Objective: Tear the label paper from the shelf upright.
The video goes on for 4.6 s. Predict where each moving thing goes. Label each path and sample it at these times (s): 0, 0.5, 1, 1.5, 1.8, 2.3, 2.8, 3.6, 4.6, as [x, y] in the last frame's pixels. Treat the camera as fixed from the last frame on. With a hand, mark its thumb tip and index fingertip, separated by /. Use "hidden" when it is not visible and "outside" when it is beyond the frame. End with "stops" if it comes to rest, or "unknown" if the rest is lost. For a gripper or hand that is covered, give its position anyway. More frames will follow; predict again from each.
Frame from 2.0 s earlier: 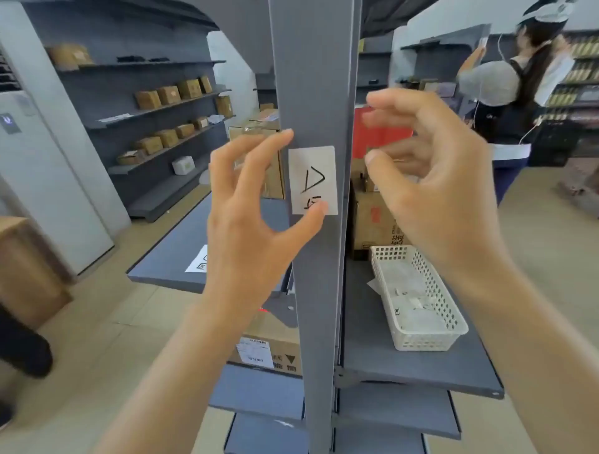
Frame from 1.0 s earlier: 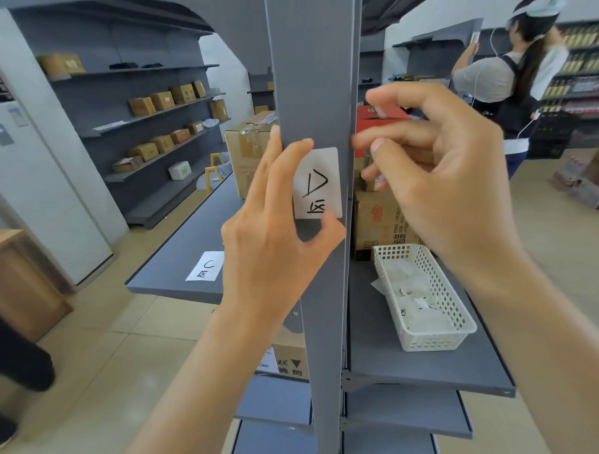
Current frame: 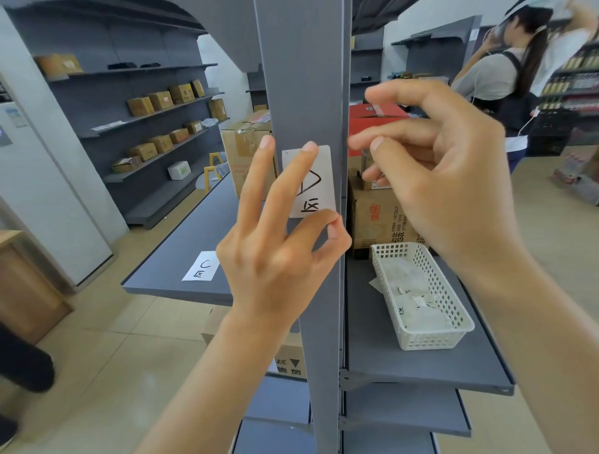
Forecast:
left hand: [323, 200]/[329, 223] [317, 204]/[305, 193] [333, 206]/[329, 190] [303, 199]/[308, 196] [328, 206]/[322, 214] [326, 202]/[329, 218] [308, 203]/[310, 213] [323, 202]/[326, 214] [293, 213]/[289, 215]
right hand: [385, 139]/[373, 93] [392, 158]/[380, 112] [394, 148]/[385, 96] [383, 153]/[374, 105] [388, 153]/[377, 106] [397, 157]/[385, 110] [382, 181]/[368, 141] [390, 176]/[375, 133] [315, 186]/[309, 210]

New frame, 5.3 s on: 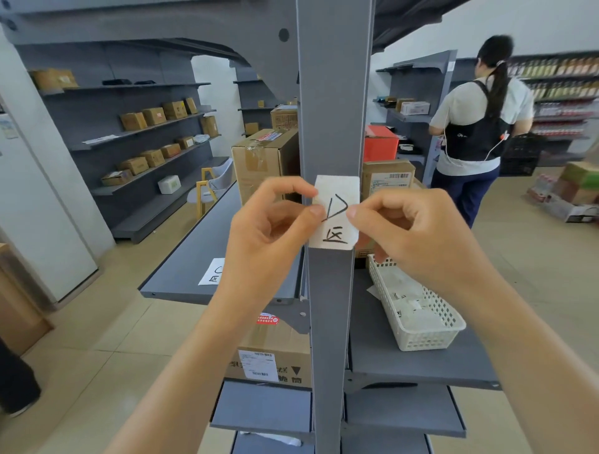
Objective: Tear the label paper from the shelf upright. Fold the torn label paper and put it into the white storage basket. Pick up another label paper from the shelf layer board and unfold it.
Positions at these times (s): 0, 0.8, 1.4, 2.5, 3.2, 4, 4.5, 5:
white paper label marked D区: [335, 212] [403, 222] [464, 240] [437, 259] [432, 281] hidden hidden hidden
left hand: [316, 209]/[314, 192] [400, 231]/[406, 215] [457, 228]/[470, 228] [430, 257]/[440, 250] [429, 273]/[436, 264] [272, 204]/[288, 186] [191, 263]/[204, 255] [218, 300]/[218, 273]
right hand: [349, 207]/[350, 231] [410, 229]/[405, 217] [467, 234]/[475, 237] [443, 258]/[440, 254] [444, 272]/[428, 265] [314, 198]/[303, 161] [227, 262]/[215, 254] [228, 276]/[223, 273]

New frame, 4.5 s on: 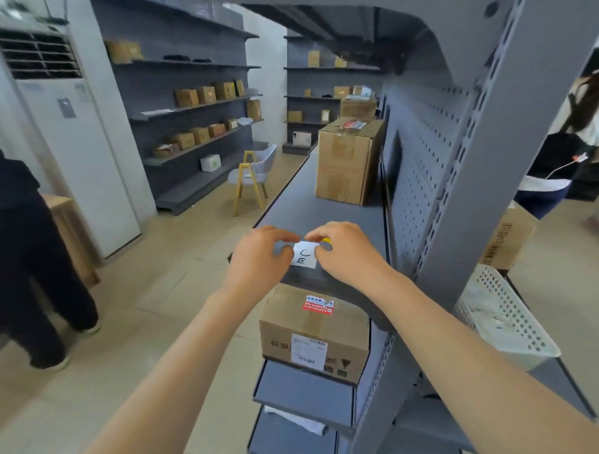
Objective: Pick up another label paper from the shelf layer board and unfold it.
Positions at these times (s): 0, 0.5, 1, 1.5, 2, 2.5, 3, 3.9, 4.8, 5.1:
white paper label marked C区: [303, 255] [301, 261] [310, 230] [311, 219] [313, 217] [310, 221] [313, 220] [319, 235] [307, 188] [428, 225]
glossy translucent backing sheet: hidden hidden hidden hidden hidden hidden hidden hidden [398, 209] [501, 215]
left hand: [286, 243]/[297, 237] [305, 283]/[304, 256] [295, 238]/[305, 220] [294, 231]/[302, 208] [298, 229]/[303, 207] [304, 229]/[309, 207] [309, 232]/[314, 208] [314, 216]/[335, 218] [272, 201]/[299, 209] [402, 196]/[426, 205]
right hand: [321, 247]/[306, 237] [318, 261]/[309, 257] [314, 221]/[308, 236] [309, 228]/[304, 231] [312, 222]/[305, 228] [313, 219]/[307, 222] [317, 221]/[310, 225] [321, 224]/[319, 231] [418, 214]/[413, 223] [526, 229]/[524, 236]

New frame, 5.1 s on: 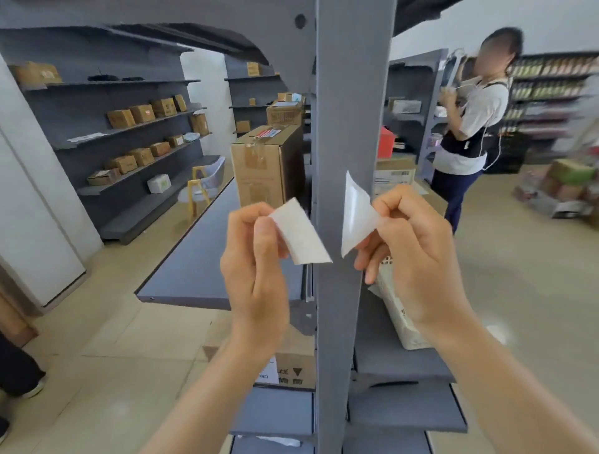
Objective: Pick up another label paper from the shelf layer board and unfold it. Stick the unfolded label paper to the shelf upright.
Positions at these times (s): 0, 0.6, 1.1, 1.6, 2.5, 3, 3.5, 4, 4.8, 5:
white paper label marked C区: [299, 232] [451, 243] [410, 262] [421, 223] [395, 158] [350, 199] [351, 202] [349, 205] stops
glossy translucent backing sheet: [358, 214] [468, 256] [421, 293] hidden hidden hidden hidden hidden hidden hidden
left hand: [260, 209]/[283, 215] [420, 251]/[434, 255] [389, 268]/[398, 269] [437, 243]/[446, 246] [354, 156]/[360, 169] [337, 189]/[337, 191] [342, 186]/[332, 203] [340, 183]/[329, 207] [336, 158]/[317, 170] [338, 164]/[315, 176]
right hand: [382, 224]/[376, 232] [473, 262]/[467, 272] [423, 298]/[428, 306] [444, 222]/[435, 228] [417, 166]/[407, 183] [365, 200]/[367, 210] [366, 195]/[367, 206] [364, 185]/[367, 204] [347, 160]/[379, 165] [356, 161]/[381, 167]

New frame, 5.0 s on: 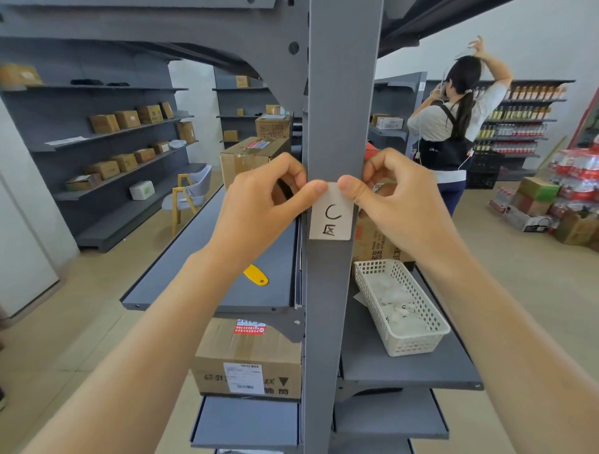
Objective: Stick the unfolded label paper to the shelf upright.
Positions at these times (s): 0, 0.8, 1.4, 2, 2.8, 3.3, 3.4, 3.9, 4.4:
left hand: [323, 177]/[302, 188] [321, 187]/[301, 196] [324, 198]/[299, 193] [331, 167]/[301, 164] [324, 240]/[287, 199] [318, 189]/[282, 165] [321, 204]/[288, 179] [322, 236]/[294, 215] [319, 230]/[302, 209]
right hand: [340, 175]/[363, 181] [336, 195]/[364, 204] [339, 183]/[367, 183] [331, 176]/[373, 172] [329, 244]/[378, 225] [349, 183]/[393, 192] [343, 199]/[384, 205] [336, 237]/[379, 238] [339, 237]/[378, 253]

